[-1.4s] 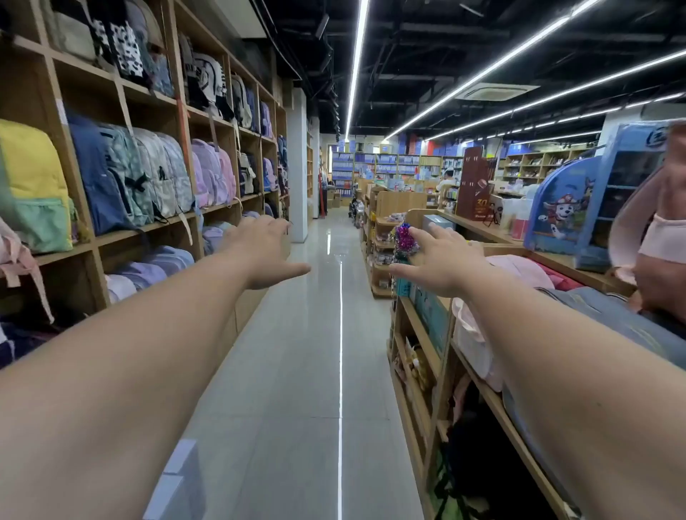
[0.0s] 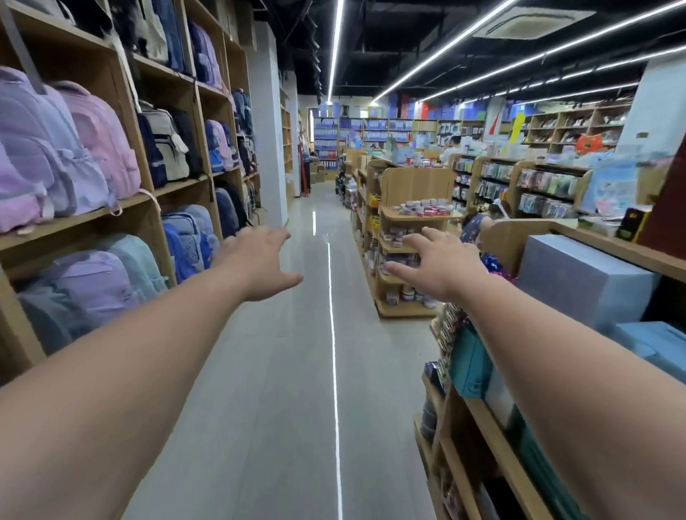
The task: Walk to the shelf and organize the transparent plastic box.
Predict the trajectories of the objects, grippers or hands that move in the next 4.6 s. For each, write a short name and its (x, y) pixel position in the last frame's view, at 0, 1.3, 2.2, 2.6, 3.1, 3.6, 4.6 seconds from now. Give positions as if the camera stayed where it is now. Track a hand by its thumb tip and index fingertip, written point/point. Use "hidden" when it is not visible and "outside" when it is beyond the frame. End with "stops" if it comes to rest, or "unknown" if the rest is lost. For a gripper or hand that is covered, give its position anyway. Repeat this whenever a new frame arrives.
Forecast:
clear jar of colored paper clips: hidden hidden (408, 205) (408, 205) (408, 204) (405, 200) (393, 203)
clear paper clip jar with pink sticker: hidden hidden (419, 208) (419, 208) (419, 208) (420, 200) (396, 198)
left hand: (308, 274)/(289, 232) (380, 193)/(376, 185) (406, 201)/(402, 198) (409, 203)/(404, 201) (411, 204)/(409, 202) (408, 200)/(406, 199) (396, 205)/(392, 202)
right hand: (385, 263)/(405, 234) (398, 193)/(406, 191) (416, 196)/(419, 195) (412, 203)/(411, 202) (416, 207)/(420, 204) (417, 201)/(419, 199) (396, 198)/(398, 196)

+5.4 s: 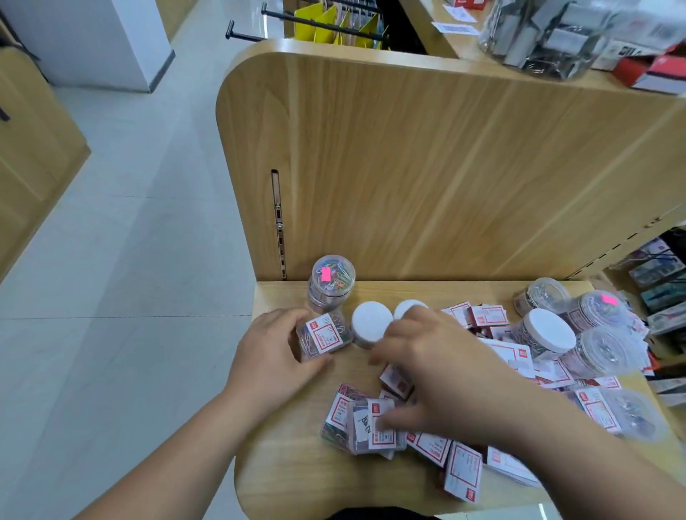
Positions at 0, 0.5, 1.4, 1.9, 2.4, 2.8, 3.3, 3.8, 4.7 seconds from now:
small transparent plastic box with label: (323, 335) (273, 320) (272, 286) (282, 303) stops
transparent plastic box of clips with label: (375, 426) (366, 422) (283, 305) (280, 310) (280, 295) (282, 288) stops
transparent plastic box of colored clips: (340, 415) (340, 415) (340, 415) (340, 415) (340, 415) (340, 415) (344, 418) (343, 374) (291, 340)
white-lidded jar with pink sticker: (448, 392) (448, 392) (448, 392) (448, 392) (448, 392) (448, 392) (448, 391) (448, 390) (392, 360)
left hand: (330, 358)/(315, 320) (295, 336)/(264, 309) (283, 350)/(269, 291) (281, 321)/(276, 296) (291, 312)/(271, 281) (299, 309)/(276, 281) (343, 429)/(329, 369) (319, 389)/(320, 364) (297, 364)/(281, 331)
right hand: (377, 427)/(378, 370) (370, 456)/(375, 411) (265, 316)/(300, 316) (294, 330)/(296, 314) (296, 325)/(294, 304) (302, 330)/(293, 313) (370, 420)/(373, 391) (428, 405)/(445, 377) (376, 381)/(394, 343)

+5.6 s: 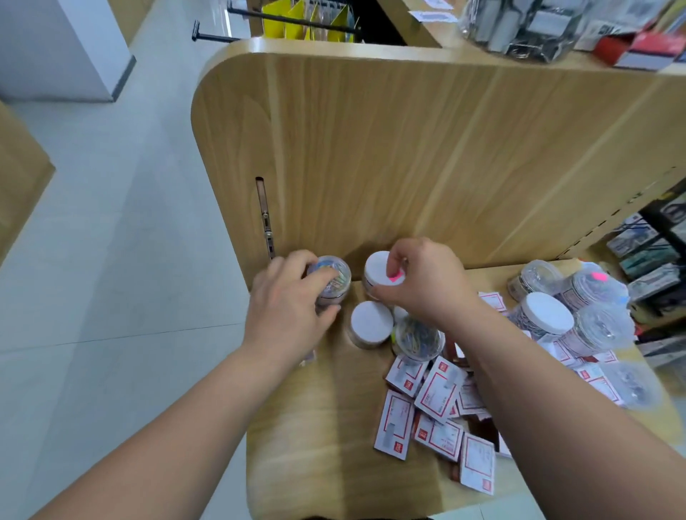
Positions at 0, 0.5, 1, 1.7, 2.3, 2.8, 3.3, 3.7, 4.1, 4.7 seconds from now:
white-lidded jar with pink sticker: (384, 272) (373, 270) (408, 278) (372, 280) (365, 273) stops
white-lidded jar: (370, 324) (370, 324) (371, 306) (366, 303) (362, 298) stops
small white-lidded jar with pink sticker: (401, 313) (401, 313) (401, 313) (401, 313) (415, 309) (401, 283) stops
clear jar of colored paper clips: (417, 338) (417, 338) (417, 338) (417, 338) (417, 343) (357, 339) (334, 331) stops
clear jar of silver paper clips: (523, 395) (523, 395) (523, 395) (523, 395) (523, 395) (523, 395) (523, 395) (523, 395) (527, 396) (507, 355)
left hand: (335, 310)/(327, 279) (331, 312)/(319, 276) (354, 321)/(345, 316) (371, 310)/(335, 291) (438, 378)/(415, 320) (375, 359)/(359, 319) (351, 356)/(325, 332) (460, 390)/(429, 348) (540, 435)/(529, 374) (533, 382)/(512, 336)
right hand: (370, 288)/(392, 276) (360, 288)/(393, 284) (397, 297)/(423, 285) (393, 286)/(401, 272) (423, 331)/(414, 298) (400, 299)/(419, 286) (423, 299)/(444, 297) (528, 345)/(538, 342) (590, 385)/(593, 362) (587, 339)/(606, 309)

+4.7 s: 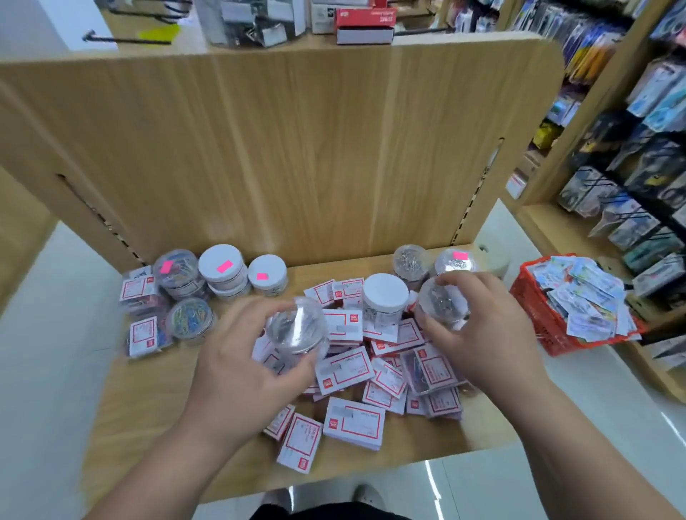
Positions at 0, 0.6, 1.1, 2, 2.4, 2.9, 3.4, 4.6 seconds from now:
clear jar of silver paper clips: (297, 328) (233, 314) (246, 312) (223, 317) (225, 310) (234, 288) (231, 312) hidden
clear jar of silver paper clips: (443, 301) (306, 261) (277, 271) (214, 290) (227, 275) (271, 244) (257, 256) (218, 291)
left hand: (315, 353)/(299, 309) (241, 332)/(224, 297) (239, 332)/(223, 303) (227, 319)/(214, 278) (232, 318)/(209, 278) (238, 298)/(214, 269) (233, 325)/(215, 299) (317, 314)/(297, 298)
right hand: (421, 317)/(437, 285) (292, 286)/(314, 253) (264, 297)/(282, 269) (220, 317)/(231, 289) (222, 301)/(245, 271) (269, 267)/(289, 252) (257, 280)/(279, 260) (362, 313)/(376, 277)

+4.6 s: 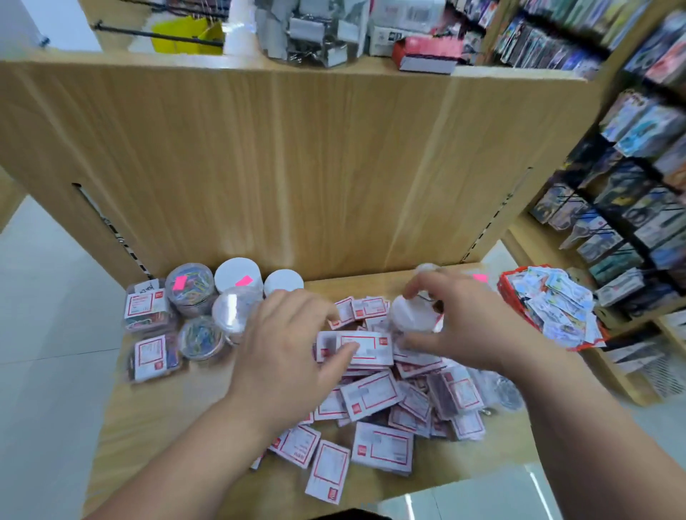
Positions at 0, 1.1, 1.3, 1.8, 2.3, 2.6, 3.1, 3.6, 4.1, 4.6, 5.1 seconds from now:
white-lidded jar: (414, 315) (277, 277) stops
small clear jar of metal pins: (427, 271) (427, 271) (427, 271) (433, 282) (425, 251) (327, 285) (292, 309) (285, 321) (293, 325) stops
clear jar of silver paper clips: (499, 390) (499, 390) (499, 390) (499, 390) (499, 390) (499, 390) (499, 390) (499, 390) (499, 390) (512, 391) (551, 349)
clear paper clip jar with pink sticker: (478, 280) (478, 280) (478, 280) (478, 280) (478, 280) (478, 280) (478, 280) (478, 280) (478, 280) (478, 280) (472, 292)
left hand: (352, 341)/(331, 324) (256, 338)/(240, 304) (284, 325)/(261, 293) (416, 292)/(407, 264) (389, 283)/(384, 263) (274, 320)/(243, 288) (258, 337)/(231, 291) (251, 345)/(230, 291) (424, 380)/(408, 338) (490, 343)/(474, 304) (479, 311)/(479, 267)
right hand: (396, 340)/(405, 300) (276, 295)/(300, 284) (310, 279)/(343, 278) (420, 299)/(434, 266) (413, 269)/(430, 243) (321, 309)/(352, 286) (289, 331)/(315, 315) (287, 339)/(300, 323) (455, 344)/(473, 338) (510, 423)/(511, 380) (536, 376)/(555, 340)

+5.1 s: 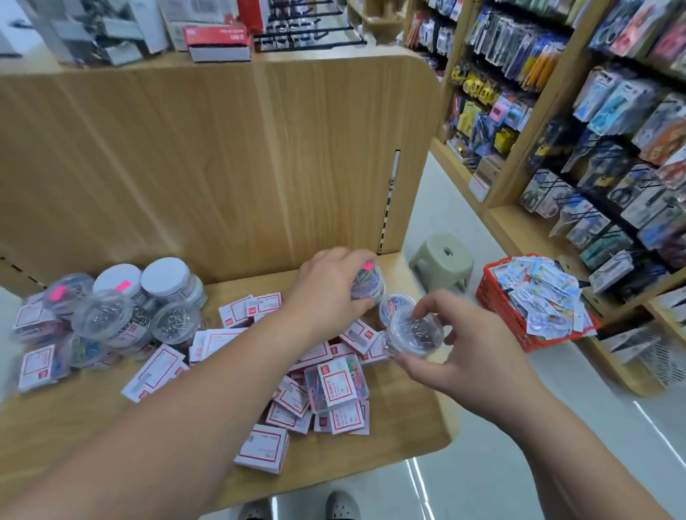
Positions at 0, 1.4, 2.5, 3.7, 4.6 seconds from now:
clear jar of silver paper clips: (414, 332) (145, 304) (145, 304) (145, 304) hidden
clear paper clip jar with pink sticker: (364, 281) (58, 341) (65, 331) stops
clear round tub of colored clips: (396, 309) (396, 309) (388, 305) (232, 301) (94, 311)
transparent plastic box of colored clips: (336, 383) (336, 383) (336, 383) (89, 363) (34, 359)
left hand: (371, 300)/(371, 255) (69, 364)/(61, 322) (270, 378)/(261, 343) (99, 385)/(80, 347) (36, 382)/(13, 349)
right hand: (396, 362)/(418, 323) (133, 328)/(155, 297) (354, 313)/(359, 292) (196, 334)/(206, 289) (3, 342)/(35, 293)

